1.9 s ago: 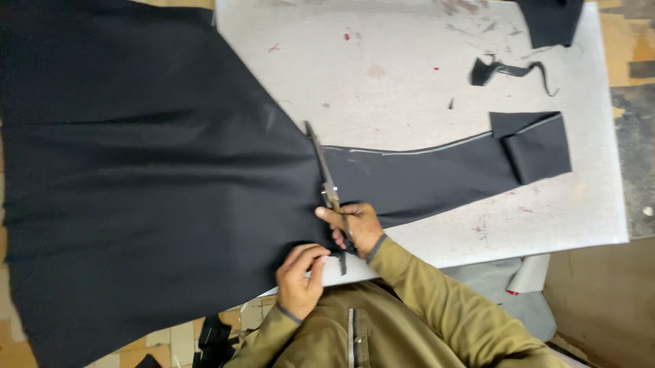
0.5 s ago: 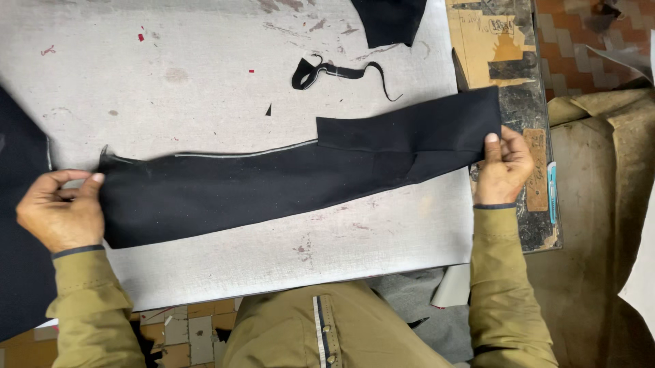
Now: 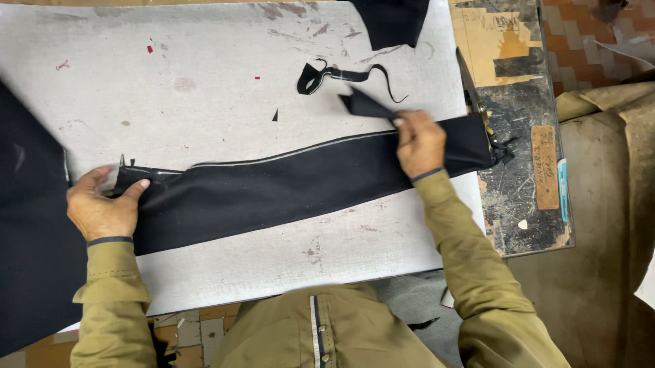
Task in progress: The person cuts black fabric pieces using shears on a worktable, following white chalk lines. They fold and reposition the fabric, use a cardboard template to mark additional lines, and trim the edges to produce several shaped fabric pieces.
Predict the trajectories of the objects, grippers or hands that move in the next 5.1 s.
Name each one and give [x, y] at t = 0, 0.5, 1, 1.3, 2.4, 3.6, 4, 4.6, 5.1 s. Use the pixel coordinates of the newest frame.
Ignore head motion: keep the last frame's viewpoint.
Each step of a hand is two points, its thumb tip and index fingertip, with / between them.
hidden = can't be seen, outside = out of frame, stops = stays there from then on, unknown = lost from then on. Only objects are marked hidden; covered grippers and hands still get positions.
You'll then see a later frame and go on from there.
long tapered black fabric panel: [297, 186] [310, 149] [314, 167] [311, 191] [311, 155] hidden hidden [253, 151] [309, 155]
left hand: [142, 180]/[122, 171] [47, 123]/[40, 125] [76, 232]/[88, 231] [82, 214]/[90, 209] [101, 168]/[99, 169] unknown
right hand: [400, 118]/[399, 111] [617, 133]/outside [652, 190]/[622, 168] [569, 178]/[590, 179] outside outside outside outside [479, 234]/[480, 223]

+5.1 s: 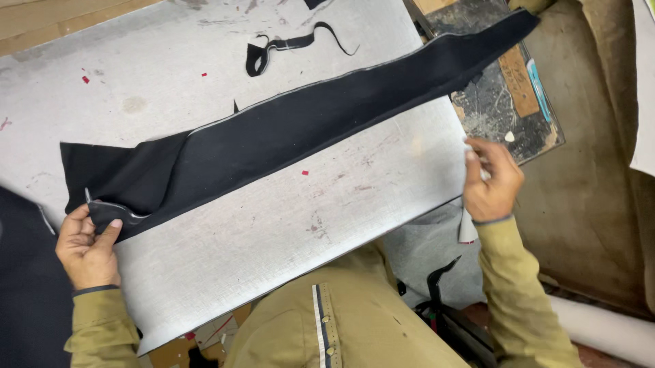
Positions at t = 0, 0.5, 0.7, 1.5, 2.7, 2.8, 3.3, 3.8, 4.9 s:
long tapered black fabric panel: [281, 133] [273, 143] [282, 159] [290, 172] [292, 169] [286, 170] [226, 189] [230, 197] [232, 193]
left hand: [116, 222]/[98, 203] [100, 285]/[113, 275] [92, 296]/[107, 286] [137, 301]/[120, 282] [86, 166]/[53, 162] [90, 164]/[61, 158] [165, 177]/[145, 176] [113, 204]/[65, 202] [95, 209]/[67, 211]
right hand: [466, 153]/[464, 142] [424, 79]/[414, 75] [471, 131]/[455, 128] [488, 144]/[481, 148] [531, 71]/[536, 70] [513, 63]/[514, 62] [260, 187]/[245, 168] [325, 160]/[327, 124] [347, 148]/[355, 141]

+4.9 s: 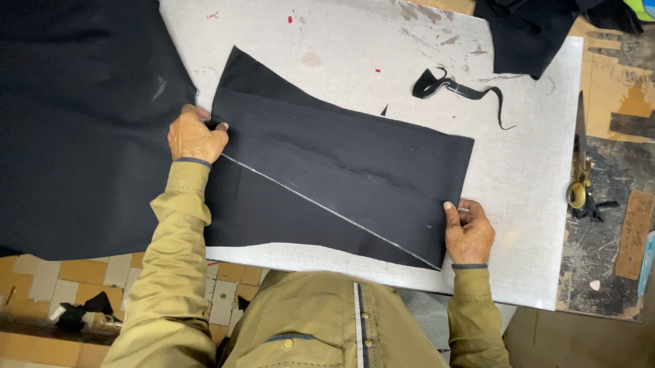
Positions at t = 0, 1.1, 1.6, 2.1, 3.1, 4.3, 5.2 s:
curly black fabric scrap: [454, 87] [454, 87] [454, 87] [454, 87] [454, 87] [454, 87] [443, 213]
left hand: [226, 123]/[205, 111] [239, 156]/[224, 144] [241, 157]/[229, 148] [243, 159]/[232, 148] [242, 159]/[230, 148] [267, 143]/[251, 132] [445, 216]/[459, 214]
right hand: [447, 204]/[456, 202] outside unknown

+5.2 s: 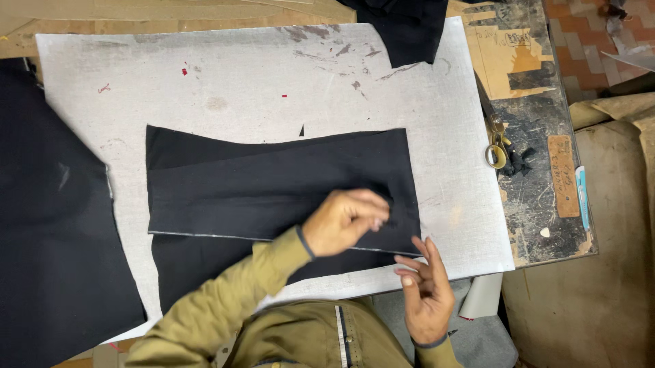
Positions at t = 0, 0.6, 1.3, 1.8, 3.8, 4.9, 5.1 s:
curly black fabric scrap: [381, 210] [325, 274] [323, 286] [326, 289] hidden [128, 362] hidden
left hand: [377, 215]/[388, 209] [322, 286]/[324, 265] [313, 295]/[317, 281] [313, 281]/[319, 270] unknown
right hand: [402, 277]/[417, 250] [328, 281]/[332, 277] [327, 291]/[326, 285] [333, 291]/[327, 281] outside [317, 280]/[323, 269] [393, 232]/[410, 220]

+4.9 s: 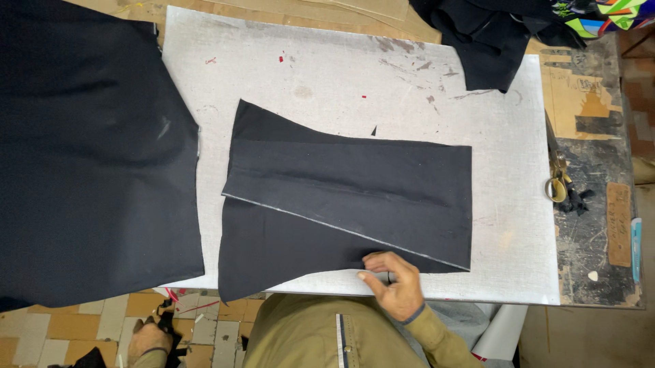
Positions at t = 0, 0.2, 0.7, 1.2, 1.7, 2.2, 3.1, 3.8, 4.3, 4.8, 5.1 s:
long tapered black fabric panel: [340, 204] [340, 204] [342, 202] [347, 209] stops
long straight cardboard strip: hidden hidden hidden outside outside outside outside outside outside [294, 41] [331, 189]
left hand: [173, 319]/[157, 303] [189, 313]/[179, 306] [237, 254]/[213, 237] [243, 265]/[236, 252] [236, 263]/[236, 254] [241, 203]/[226, 192] [307, 191]/[272, 157] [307, 193]/[271, 159] [307, 194]/[272, 159] [306, 193]/[260, 160] [296, 195]/[273, 178]
right hand: [363, 273]/[370, 264] [444, 244]/[462, 236] [472, 214]/[474, 212] [468, 220]/[482, 203] [284, 233]/[303, 167] [328, 228]/[344, 172] [372, 79]/[380, 28] [362, 49]/[362, 12] [383, 60]/[391, 16] [418, 119]/[412, 88] [448, 218]/[434, 188]

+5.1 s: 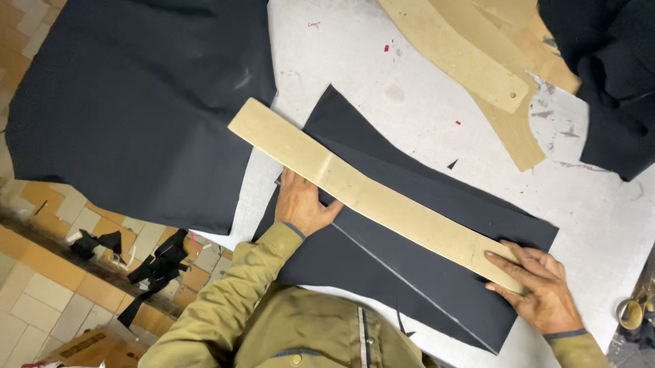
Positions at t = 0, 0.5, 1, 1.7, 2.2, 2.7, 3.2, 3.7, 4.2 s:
long straight cardboard strip: [379, 202] [397, 197] [413, 206] [399, 198] [379, 189] [407, 201] [408, 207] [407, 203] [382, 191]
small white tailor's chalk: outside outside outside outside [523, 330] [416, 230] [309, 131] [331, 145] [531, 245]
left hand: [343, 198]/[327, 171] [290, 181]/[287, 137] [297, 175]/[309, 136] [297, 171]/[310, 139] [290, 168]/[310, 159] [319, 177]/[316, 153] [325, 177]/[316, 149] [326, 181]/[314, 152] [322, 183]/[312, 157]
right hand: [491, 290]/[492, 254] [493, 281]/[500, 244] [494, 269]/[528, 261] [504, 271]/[534, 264] outside unknown

